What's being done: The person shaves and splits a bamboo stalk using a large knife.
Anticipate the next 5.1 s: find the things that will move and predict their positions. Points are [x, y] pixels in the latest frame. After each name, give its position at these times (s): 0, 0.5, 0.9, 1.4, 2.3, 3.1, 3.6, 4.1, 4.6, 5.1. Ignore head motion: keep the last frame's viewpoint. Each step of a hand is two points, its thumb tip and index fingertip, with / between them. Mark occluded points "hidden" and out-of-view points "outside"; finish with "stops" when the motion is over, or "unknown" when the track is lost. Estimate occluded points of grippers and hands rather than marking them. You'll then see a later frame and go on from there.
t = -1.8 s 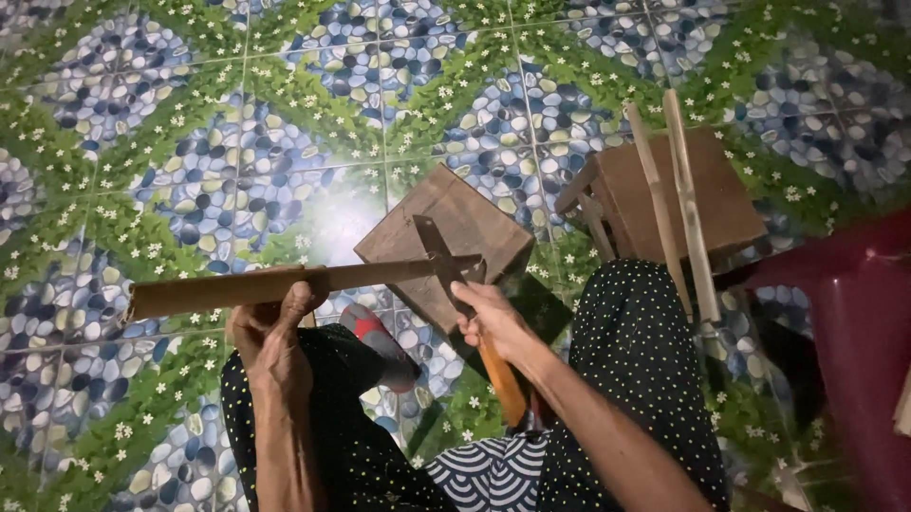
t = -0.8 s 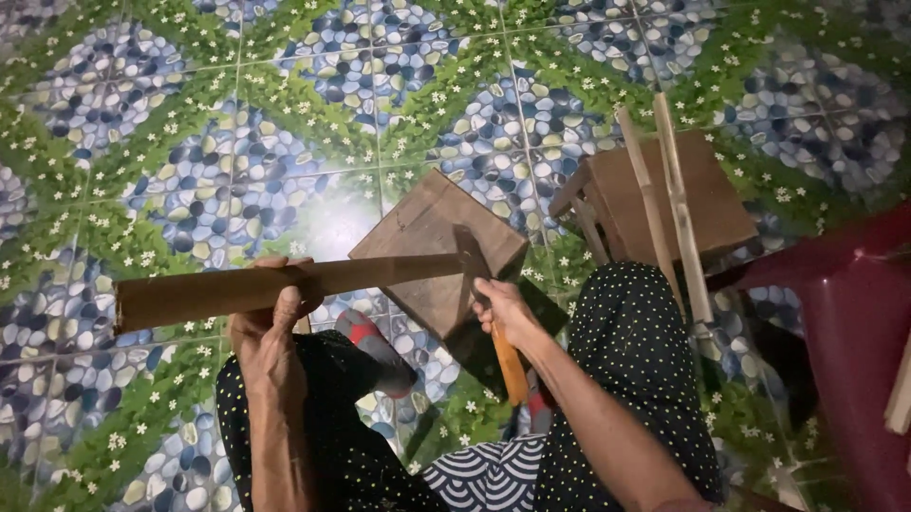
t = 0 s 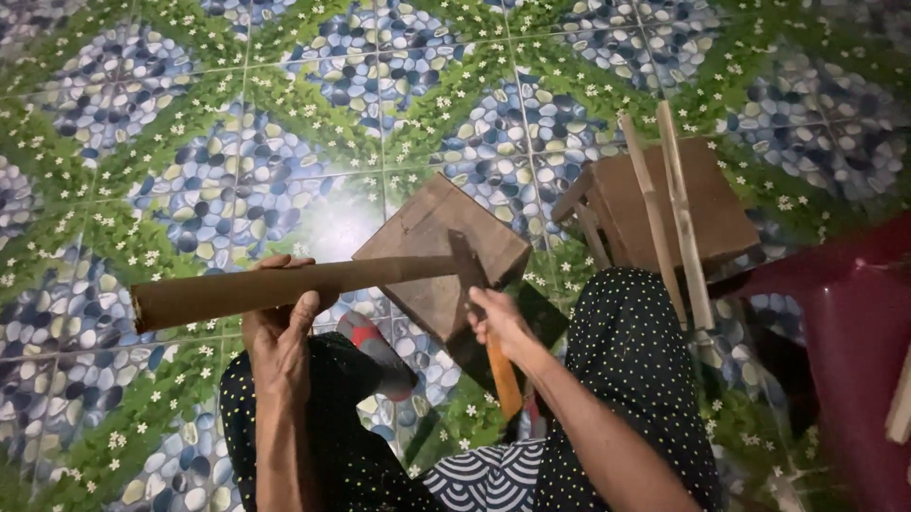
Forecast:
split bamboo stalk: [302, 284] [306, 284] [307, 277] [317, 273] [349, 276] [322, 280] [326, 292] [327, 294] [308, 282] [302, 284]
large knife with orange handle: [483, 317] [431, 327] [436, 324] [485, 273] hidden [498, 313] [460, 314] [446, 329] [482, 309] [463, 325]
left hand: [321, 281]/[293, 257] [328, 279]/[288, 260] [324, 271]/[291, 262] [335, 266]/[322, 254] [381, 298]/[383, 288] [357, 271]/[336, 269] [354, 287]/[335, 285] [340, 283]/[343, 287] [268, 275]/[257, 280] [253, 294]/[246, 273]
right hand: [472, 290]/[470, 300] [417, 302]/[420, 318] [424, 298]/[424, 314] [490, 236]/[474, 236] [419, 313]/[416, 311] [485, 285]/[483, 287] [446, 280]/[448, 285] [430, 293]/[434, 297] [470, 277]/[467, 286] [445, 288]/[450, 290]

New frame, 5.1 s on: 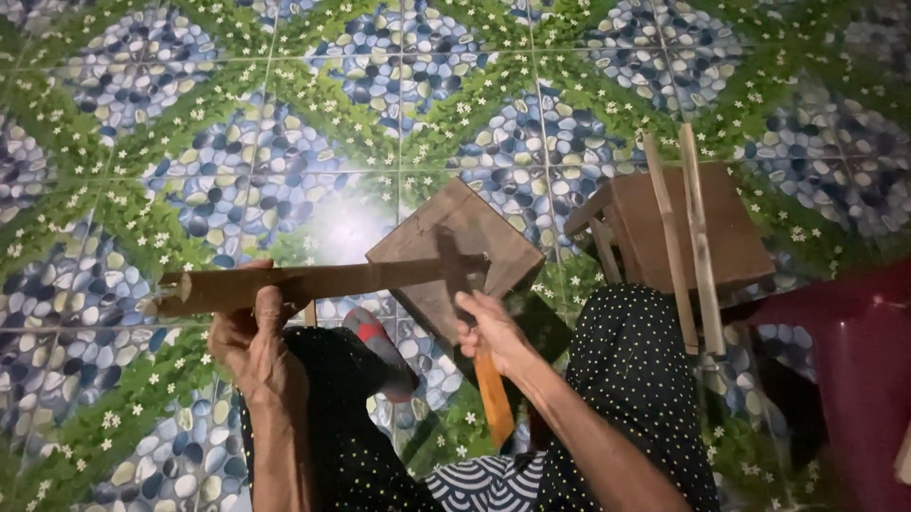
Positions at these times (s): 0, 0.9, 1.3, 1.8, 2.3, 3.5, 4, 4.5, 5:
split bamboo stalk: [322, 282] [372, 284] [382, 284] [377, 284] [354, 281] [346, 283] stops
large knife with orange handle: [473, 331] [472, 328] [460, 331] [480, 323] [503, 309] [482, 323] [501, 318] stops
left hand: [273, 289]/[268, 267] [335, 293]/[323, 278] [351, 284]/[341, 283] [345, 284]/[335, 284] [327, 300]/[304, 266] [320, 296]/[295, 271] [320, 284]/[279, 266] [315, 279]/[281, 274] [311, 279]/[281, 276]
right hand: [458, 293]/[462, 295] [458, 294]/[460, 293] [446, 299]/[441, 300] [465, 287]/[464, 292] [495, 281]/[492, 285] [473, 287]/[479, 290] [492, 284]/[486, 291] [501, 285]/[495, 293] [500, 285]/[495, 295]

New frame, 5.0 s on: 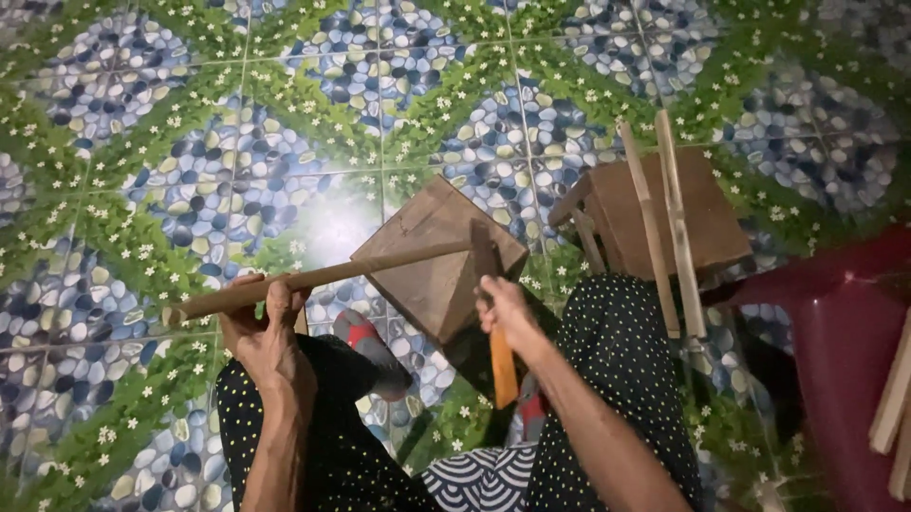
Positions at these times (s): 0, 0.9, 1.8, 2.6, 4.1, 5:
split bamboo stalk: [322, 277] [323, 277] [345, 282] [322, 283] [319, 288] [339, 280]
large knife with orange handle: [492, 309] [490, 310] [469, 328] [481, 327] [493, 315] [445, 314]
left hand: [288, 279]/[257, 278] [284, 267]/[271, 260] [308, 280]/[299, 290] [297, 287]/[264, 276] [304, 288]/[266, 276] [317, 284]/[299, 273]
right hand: [484, 278]/[480, 288] [479, 277]/[475, 279] [453, 290]/[451, 296] [472, 292]/[470, 299] [483, 282]/[477, 293] [417, 310]/[420, 262]

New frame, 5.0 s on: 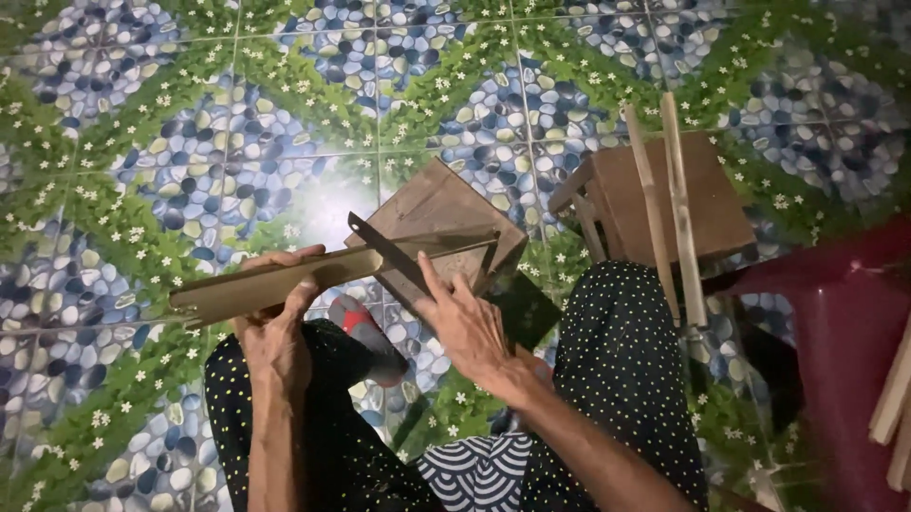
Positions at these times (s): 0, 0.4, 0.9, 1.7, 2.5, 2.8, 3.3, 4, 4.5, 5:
split bamboo stalk: [335, 270] [332, 270] [333, 270] [343, 273] [361, 278] [364, 275] [357, 277] [326, 268] [299, 270] [310, 268]
large knife with orange handle: [444, 304] [431, 308] [449, 298] [471, 277] [517, 269] [528, 269] [503, 269] [527, 275] [509, 285] [496, 285]
left hand: [312, 274]/[293, 263] [320, 272]/[298, 255] [316, 273]/[292, 260] [331, 280]/[316, 277] [342, 285]/[334, 288] [342, 289]/[337, 288] [336, 289]/[332, 286] [302, 254]/[275, 245] [263, 263]/[239, 262] [291, 277]/[267, 259]
right hand: [415, 301]/[418, 251] [404, 306]/[399, 263] [428, 288]/[429, 252] [456, 268]/[449, 243] [502, 248]/[510, 249] [517, 246]/[523, 250] [489, 258]/[488, 252] [525, 241]/[512, 255] [499, 255]/[501, 259] [488, 263]/[495, 262]

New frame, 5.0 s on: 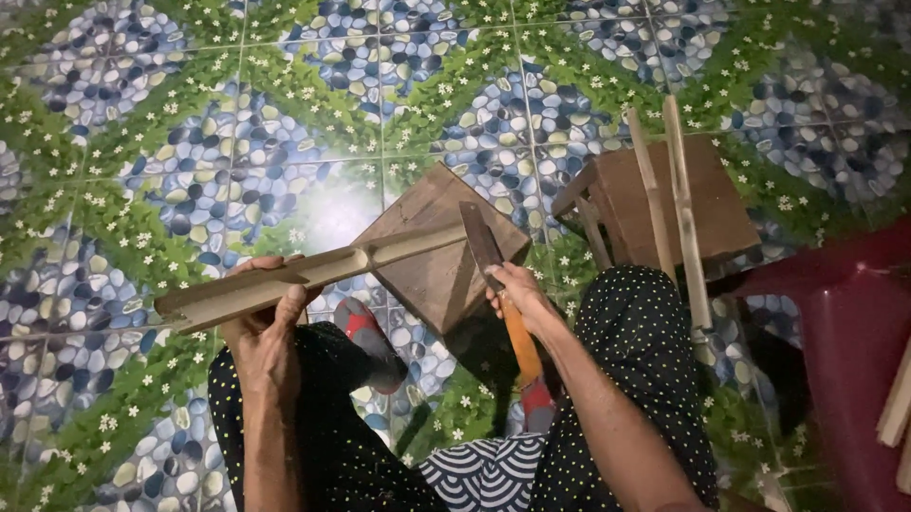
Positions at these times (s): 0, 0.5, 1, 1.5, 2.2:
large knife with orange handle: [500, 289] [506, 293] [475, 301] [432, 319] [433, 323]
right hand: [491, 268]/[498, 266] [496, 266]/[493, 271] [462, 274]/[463, 276] [416, 290]/[421, 292] [413, 293]/[418, 302]

